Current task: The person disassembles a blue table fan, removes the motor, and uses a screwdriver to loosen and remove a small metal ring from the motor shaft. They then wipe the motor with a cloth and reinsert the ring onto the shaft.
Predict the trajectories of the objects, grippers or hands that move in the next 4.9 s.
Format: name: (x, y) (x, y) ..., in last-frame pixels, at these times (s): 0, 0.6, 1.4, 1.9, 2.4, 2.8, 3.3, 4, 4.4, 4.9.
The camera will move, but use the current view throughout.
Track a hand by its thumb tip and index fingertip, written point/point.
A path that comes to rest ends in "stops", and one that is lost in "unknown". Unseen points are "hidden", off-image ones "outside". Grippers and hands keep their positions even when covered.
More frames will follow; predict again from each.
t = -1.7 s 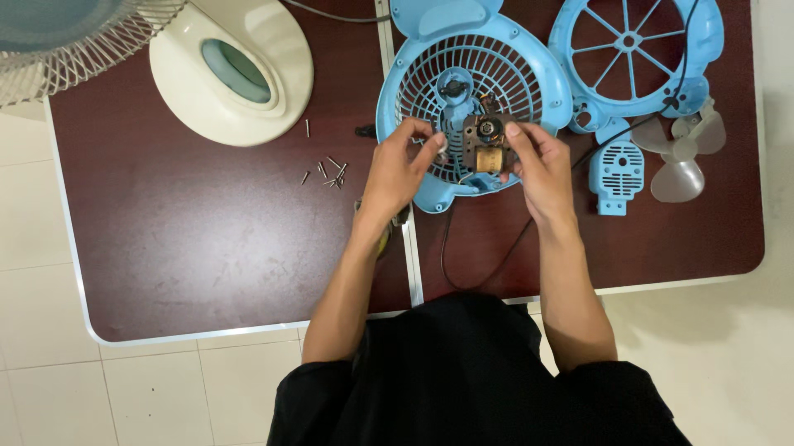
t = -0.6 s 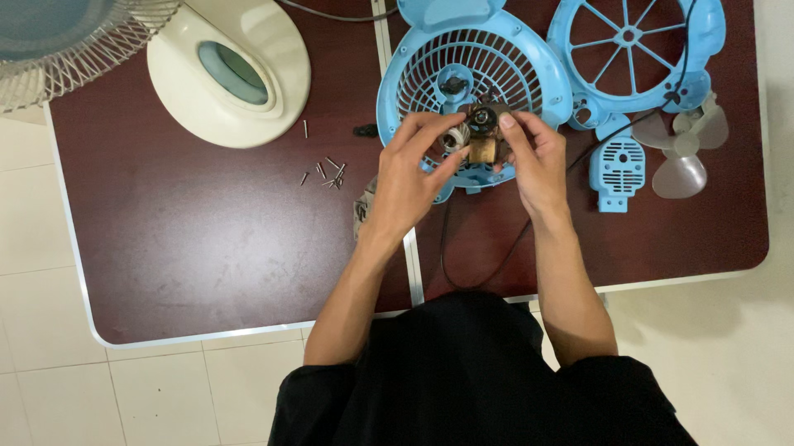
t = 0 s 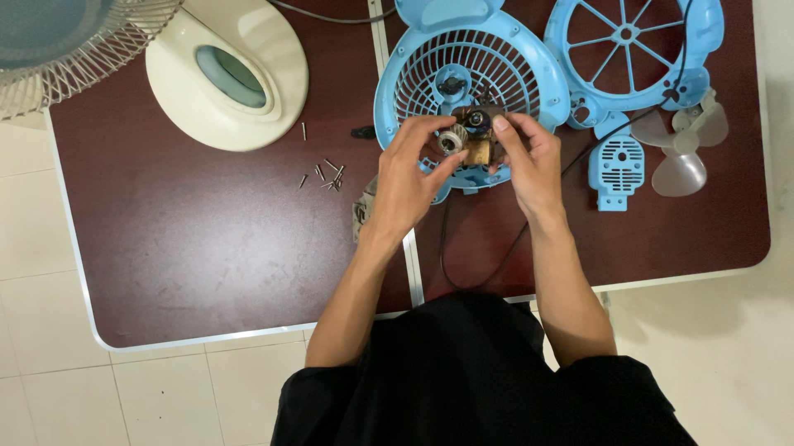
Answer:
metal rotor with shaft: (450, 141) (447, 136) (454, 130) (460, 129) (468, 133) (466, 131) (467, 129) (466, 128) (473, 124) (473, 123)
left hand: (463, 156)/(451, 118) (460, 151)/(441, 119) (464, 147)/(455, 101) (464, 144)/(462, 113) (467, 152)/(469, 118) (467, 151)/(470, 113) (466, 148)/(463, 116) (463, 142)/(462, 110) (476, 146)/(460, 110) (471, 139)/(472, 121)

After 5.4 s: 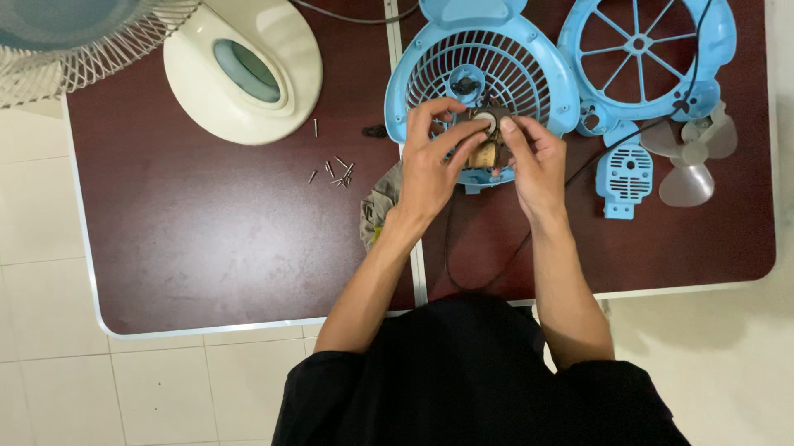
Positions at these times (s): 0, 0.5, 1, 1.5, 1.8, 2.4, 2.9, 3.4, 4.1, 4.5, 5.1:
metal rotor with shaft: (484, 123) (497, 112) (497, 112) (493, 112) (492, 114) (488, 113) (484, 114) (486, 116) (490, 119) (494, 126) (489, 127)
black bearing bracket: (375, 131) (375, 131) (364, 123) (381, 116) (460, 131) (495, 126) (491, 128) (493, 127) (500, 133) (505, 140) (500, 140)
left hand: (483, 138)/(484, 116) (360, 127)/(356, 109) (369, 130)/(364, 123) (384, 130)/(384, 114) (447, 142)/(448, 124) (473, 126)/(478, 114) (467, 124)/(459, 108) (473, 129)/(467, 99) (475, 130)/(475, 103) (482, 142)/(463, 105) (472, 137)/(470, 117)
right hand: (508, 124)/(496, 122) (522, 110)/(509, 111) (523, 110)/(508, 111) (519, 112)/(506, 112) (517, 114)/(505, 113) (512, 119)/(501, 115) (509, 122)/(498, 118) (514, 123)/(503, 117) (519, 125)/(509, 111) (522, 129)/(513, 112) (516, 135)/(506, 119)

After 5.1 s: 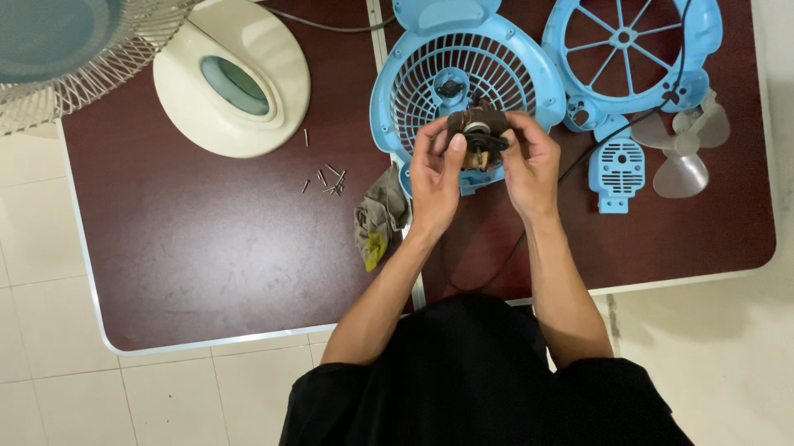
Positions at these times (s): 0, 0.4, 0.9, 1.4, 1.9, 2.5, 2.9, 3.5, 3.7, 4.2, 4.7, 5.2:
black bearing bracket: (484, 142) (483, 142) (480, 142) (483, 130) (472, 127) (474, 127) (474, 134) (491, 126) (487, 135) (497, 124) (471, 135) (470, 134)
left hand: (459, 138)/(457, 118) (458, 141)/(454, 118) (469, 145)/(460, 116) (479, 149)/(463, 108) (468, 141)/(459, 113) (465, 142)/(453, 115) stops
right hand: (504, 135)/(493, 119) (486, 157)/(495, 117) (495, 147)/(496, 118) (503, 136)/(499, 114) (492, 133)/(488, 117) (475, 143)/(487, 118) (483, 146)/(492, 126) (498, 148)/(503, 138) (499, 141)/(511, 122) (512, 132)/(527, 119) (484, 145)/(497, 130) (480, 146)/(496, 130)

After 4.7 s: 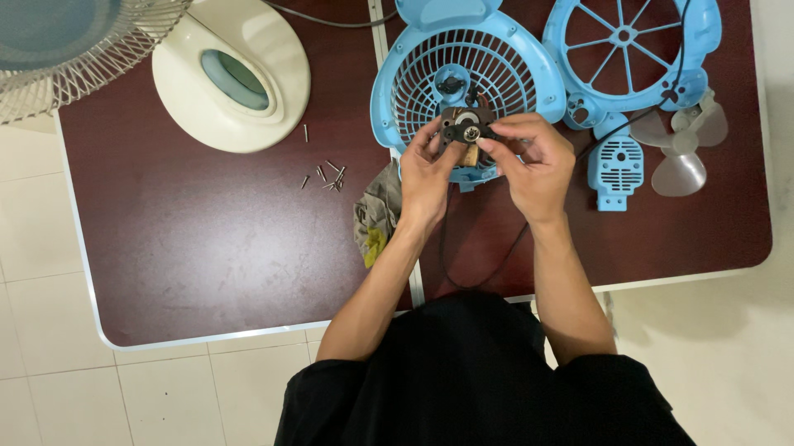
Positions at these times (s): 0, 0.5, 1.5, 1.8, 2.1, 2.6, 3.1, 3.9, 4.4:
right hand: (485, 143)/(498, 128) (481, 144)/(497, 128) (481, 140)/(494, 122) (477, 146)/(493, 120) (478, 147)/(496, 109) (478, 152)/(498, 111) (484, 144)/(500, 116) (480, 141)/(490, 121) (480, 149)/(487, 124)

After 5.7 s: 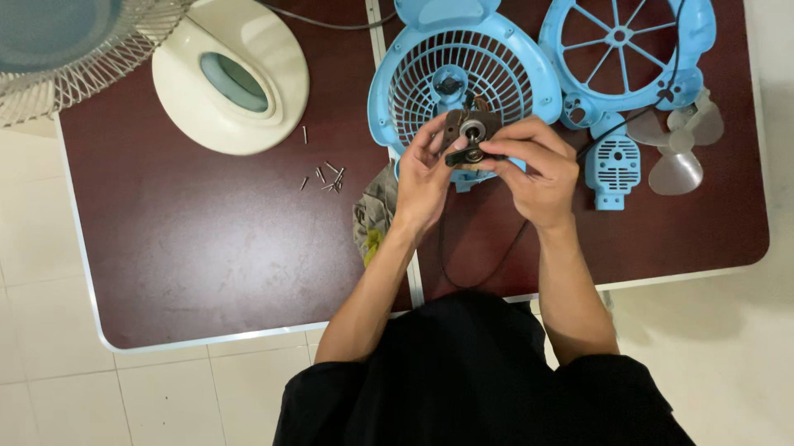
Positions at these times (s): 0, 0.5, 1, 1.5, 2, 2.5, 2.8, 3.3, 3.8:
metal rotor with shaft: (471, 130) (453, 132) (458, 127) (465, 145) (468, 148) (481, 145) (479, 148) (483, 150) (475, 149)
black bearing bracket: (471, 155) (533, 106) (479, 110) (465, 117) (464, 120) (473, 118) (475, 118) (477, 121) (476, 113)
left hand: (461, 147)/(456, 116) (443, 139)/(446, 112) (449, 134)/(441, 104) (460, 150)/(450, 117) (464, 152)/(451, 120) (444, 131)/(456, 115) (447, 132)/(454, 124) (448, 136)/(454, 123) (441, 119)/(446, 112)
right hand: (480, 163)/(486, 142) (551, 108)/(546, 93) (471, 151)/(477, 109) (473, 147)/(479, 115) (475, 148)/(479, 129) (489, 140)/(488, 126) (488, 145)/(488, 129) (492, 144)/(492, 129) (484, 146)/(485, 129)

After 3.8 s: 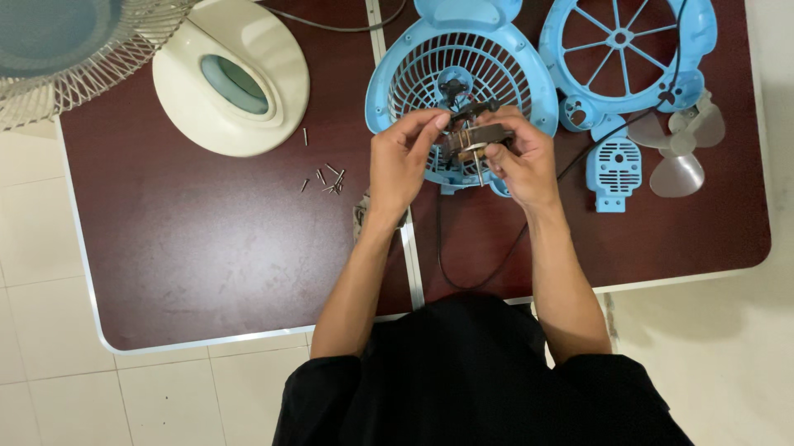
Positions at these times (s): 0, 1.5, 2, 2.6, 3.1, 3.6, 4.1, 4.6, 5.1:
motor stator with yellow coil: (476, 138) (485, 121) (479, 130) (478, 137) (484, 148) (472, 135) (474, 135) (476, 140) (466, 150)
metal rotor with shaft: (475, 147) (490, 128) (481, 140) (478, 147) (480, 160) (469, 146) (471, 146) (473, 149) (465, 161)
black bearing bracket: (476, 111) hidden hidden (539, 108) (484, 107) (473, 112) (476, 111) (473, 116) (464, 124)
left hand: (441, 117)/(446, 110) (475, 143)/(471, 104) (470, 144)/(470, 114) (469, 150)/(469, 121) (463, 156)/(469, 131) (460, 143)/(456, 119) (461, 144)/(456, 122) (460, 150)/(457, 127) (448, 158)/(446, 135)
right hand: (485, 145)/(485, 128) (505, 129)/(501, 111) (491, 138)/(494, 119) (560, 95)/(553, 74) (508, 114)/(500, 96) (503, 118)/(497, 102) (501, 115)/(495, 100) (502, 117)/(503, 100) (476, 171)/(487, 117)

